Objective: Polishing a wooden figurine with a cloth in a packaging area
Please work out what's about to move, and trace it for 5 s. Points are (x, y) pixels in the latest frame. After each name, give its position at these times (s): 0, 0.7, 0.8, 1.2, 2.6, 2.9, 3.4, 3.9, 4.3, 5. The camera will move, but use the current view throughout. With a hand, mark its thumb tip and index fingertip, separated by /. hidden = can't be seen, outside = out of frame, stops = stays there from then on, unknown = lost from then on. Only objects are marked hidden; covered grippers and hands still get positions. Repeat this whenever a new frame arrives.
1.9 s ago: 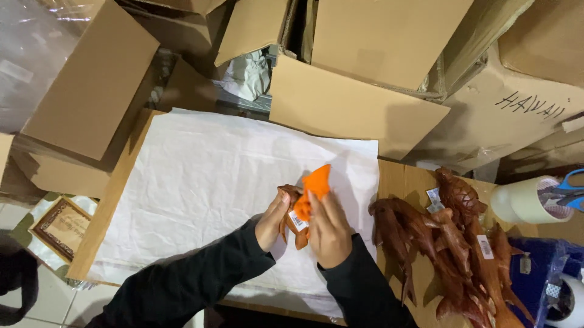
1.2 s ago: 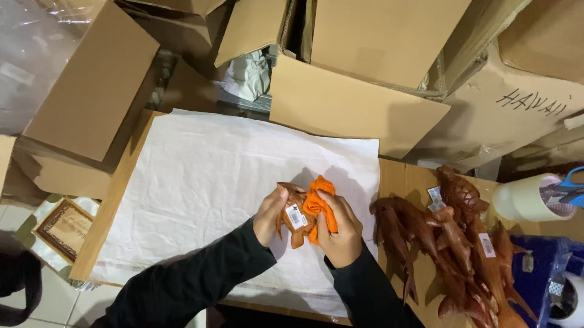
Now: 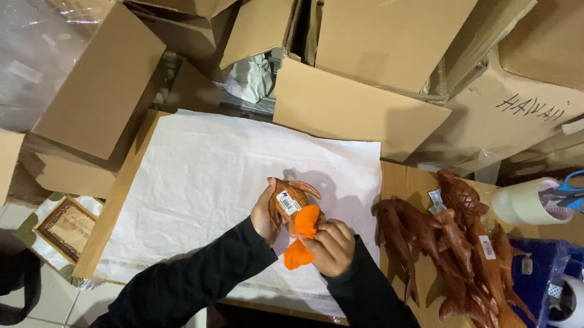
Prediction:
carved wooden turtle figurine: (291, 202) (289, 200) (290, 200) (289, 200) (290, 201) (288, 198) (294, 195) (300, 234) (306, 245) (309, 245)
orange cloth: (302, 235) (308, 221) (313, 218) (308, 220) (300, 237) (304, 213) (300, 233) (309, 242) (325, 247) (326, 245)
left hand: (271, 178)/(302, 186) (271, 175)/(306, 184) (271, 174)/(306, 182) (270, 175)/(306, 181) (269, 174)/(300, 187) (272, 174)/(301, 182) (294, 200)/(301, 182) (310, 250)/(329, 215) (304, 259)/(332, 237) (317, 258)/(332, 233)
right hand: (306, 236)/(303, 237) (310, 224)/(315, 233) (316, 224)/(317, 226) (317, 224)/(315, 229) (303, 252)/(305, 254) (313, 225)/(307, 215) (319, 236)/(307, 238) (311, 234)/(322, 214) (335, 219)/(338, 236) (329, 222)/(327, 226)

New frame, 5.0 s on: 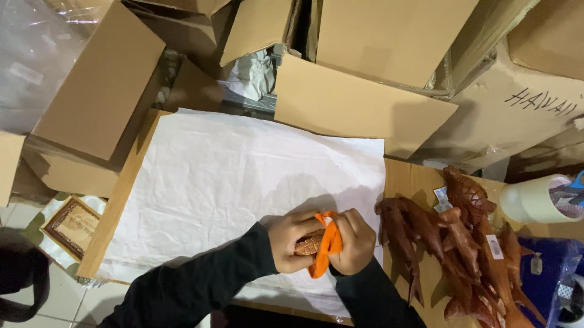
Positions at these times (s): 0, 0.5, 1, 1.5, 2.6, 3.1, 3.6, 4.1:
carved wooden turtle figurine: (310, 242) (312, 239) (304, 252) (305, 252) (317, 248) (312, 234) (307, 232) (304, 226)
orange cloth: (328, 241) (334, 239) (329, 249) (355, 232) (342, 252) (361, 233) (325, 240) (323, 234)
left hand: (318, 255)/(333, 229) (311, 252)/(322, 239) (311, 244)/(324, 234) (317, 246)/(323, 236) (324, 265)/(335, 233) (308, 250)/(322, 217) (309, 247)/(315, 217) (306, 237)/(319, 211)
right hand: (330, 219)/(329, 222) (336, 208)/(341, 228) (323, 240)/(315, 220) (381, 190)/(347, 205) (347, 245)/(335, 249) (391, 229)/(360, 207) (330, 218)/(323, 212) (328, 224)/(329, 192)

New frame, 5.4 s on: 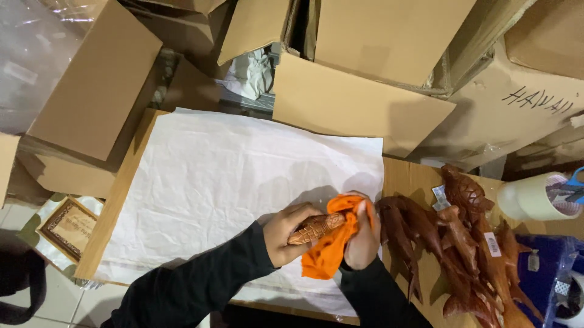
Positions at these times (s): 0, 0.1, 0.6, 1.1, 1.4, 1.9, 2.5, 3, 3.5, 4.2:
carved wooden turtle figurine: (311, 229) (310, 227) (308, 226) (310, 227) (304, 225) (311, 234) (307, 214) (312, 217) (307, 215) (310, 193)
orange cloth: (336, 236) (336, 233) (324, 237) (331, 231) (321, 235) (323, 247) (327, 226) (336, 230) (325, 230) (320, 225)
left hand: (316, 241)/(323, 218) (311, 240)/(323, 217) (315, 244)/(319, 213) (308, 247)/(318, 209) (307, 238)/(314, 206) (314, 246)/(319, 212) (311, 230)/(314, 205) (317, 230)/(317, 210) (323, 230)/(310, 202) (309, 226)/(295, 172)
right hand: (359, 203)/(341, 201) (368, 206)/(348, 195) (351, 213)/(331, 202) (361, 212)/(351, 185) (327, 213)/(321, 189) (338, 212)/(335, 216) (332, 206)/(325, 186) (362, 195)/(354, 192) (332, 211)/(325, 191) (342, 208)/(345, 191)

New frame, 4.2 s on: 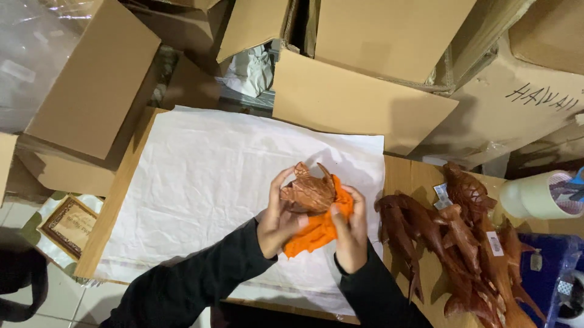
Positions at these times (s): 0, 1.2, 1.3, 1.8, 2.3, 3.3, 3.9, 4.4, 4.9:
carved wooden turtle figurine: (310, 191) (306, 199) (307, 197) (299, 192) (314, 213) (306, 203) (315, 218) (323, 214) (317, 220)
orange cloth: (321, 224) (326, 213) (326, 213) (327, 219) (328, 226) (339, 219) (343, 219) (349, 213) (340, 220)
left hand: (309, 225)/(295, 170) (308, 211)/(300, 188) (305, 209)/(297, 186) (297, 200)/(286, 179) (316, 225)/(312, 201) (305, 202)/(301, 175) (318, 220)/(320, 189) (321, 250)/(317, 188) (333, 241)/(334, 195)
right hand: (343, 207)/(346, 189) (333, 210)/(330, 202) (332, 211)/(329, 202) (333, 212)/(338, 208) (340, 213)/(335, 208) (348, 209)/(357, 202) (356, 207)/(367, 198) (357, 202)/(353, 200) (332, 212)/(332, 202)

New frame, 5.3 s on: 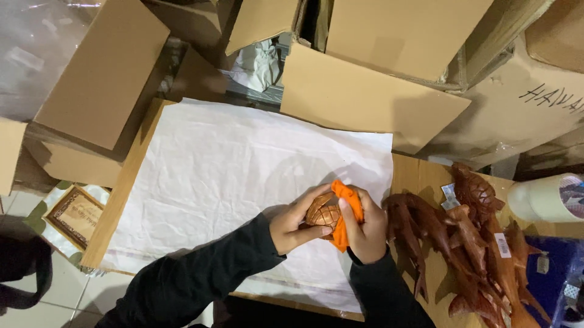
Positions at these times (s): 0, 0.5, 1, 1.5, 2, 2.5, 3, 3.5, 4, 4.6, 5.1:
carved wooden turtle figurine: (325, 211) (330, 214) (317, 230) (314, 234) (317, 228) (316, 229) (314, 218) (313, 218) (308, 202) (309, 216) (308, 219)
orange cloth: (347, 211) (387, 217) (327, 228) (332, 226) (346, 227) (335, 223) (337, 226) (341, 226) (324, 218) (324, 214) (314, 213)
left hand: (335, 230)/(338, 183) (335, 227)/(339, 186) (330, 247)/(329, 220) (319, 240)/(320, 218) (316, 226)/(319, 207) (324, 228)/(324, 217) (319, 203)/(324, 196) (317, 197)/(323, 189) (307, 186)/(302, 193) (308, 188)/(305, 198) (304, 189)/(308, 205)
right hand: (343, 201)/(342, 187) (428, 202)/(407, 194) (321, 225)/(316, 221) (334, 224)/(324, 213) (350, 222)/(340, 206) (330, 217)/(324, 200) (341, 222)/(335, 202) (357, 214)/(354, 214) (310, 234)/(311, 231) (328, 211)/(326, 208) (330, 214)/(327, 218)

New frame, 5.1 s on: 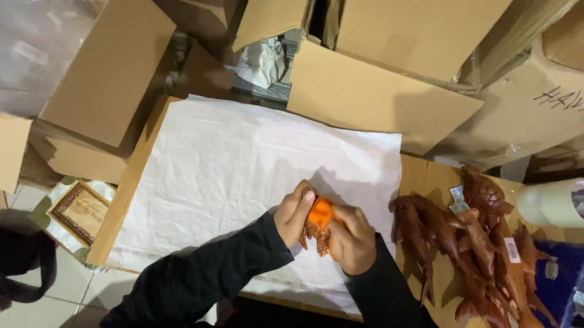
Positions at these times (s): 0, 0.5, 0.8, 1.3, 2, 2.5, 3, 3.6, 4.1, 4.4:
carved wooden turtle figurine: (316, 221) (314, 207) (314, 208) (316, 208) (301, 193) (301, 191) (316, 194) (322, 194) stops
orange cloth: (322, 215) (321, 221) (324, 219) (322, 219) (343, 219) (328, 222) (330, 230) (328, 204) (330, 210) (331, 213)
left hand: (313, 192)/(316, 207) (301, 185)/(316, 192) (298, 180)/(311, 190) (297, 180)/(307, 191) (274, 163)/(293, 174) (276, 160)/(294, 173) (301, 172)/(310, 174) (325, 203)/(325, 191) (323, 202)/(315, 181) (318, 209)/(317, 183)
right hand: (338, 217)/(335, 221) (318, 228)/(315, 230) (323, 223)/(335, 228) (329, 222)/(327, 227) (351, 222)/(353, 210) (334, 228)/(333, 227) (353, 223)/(349, 221) (321, 212)/(331, 197) (328, 213)/(335, 206) (324, 218)/(332, 213)

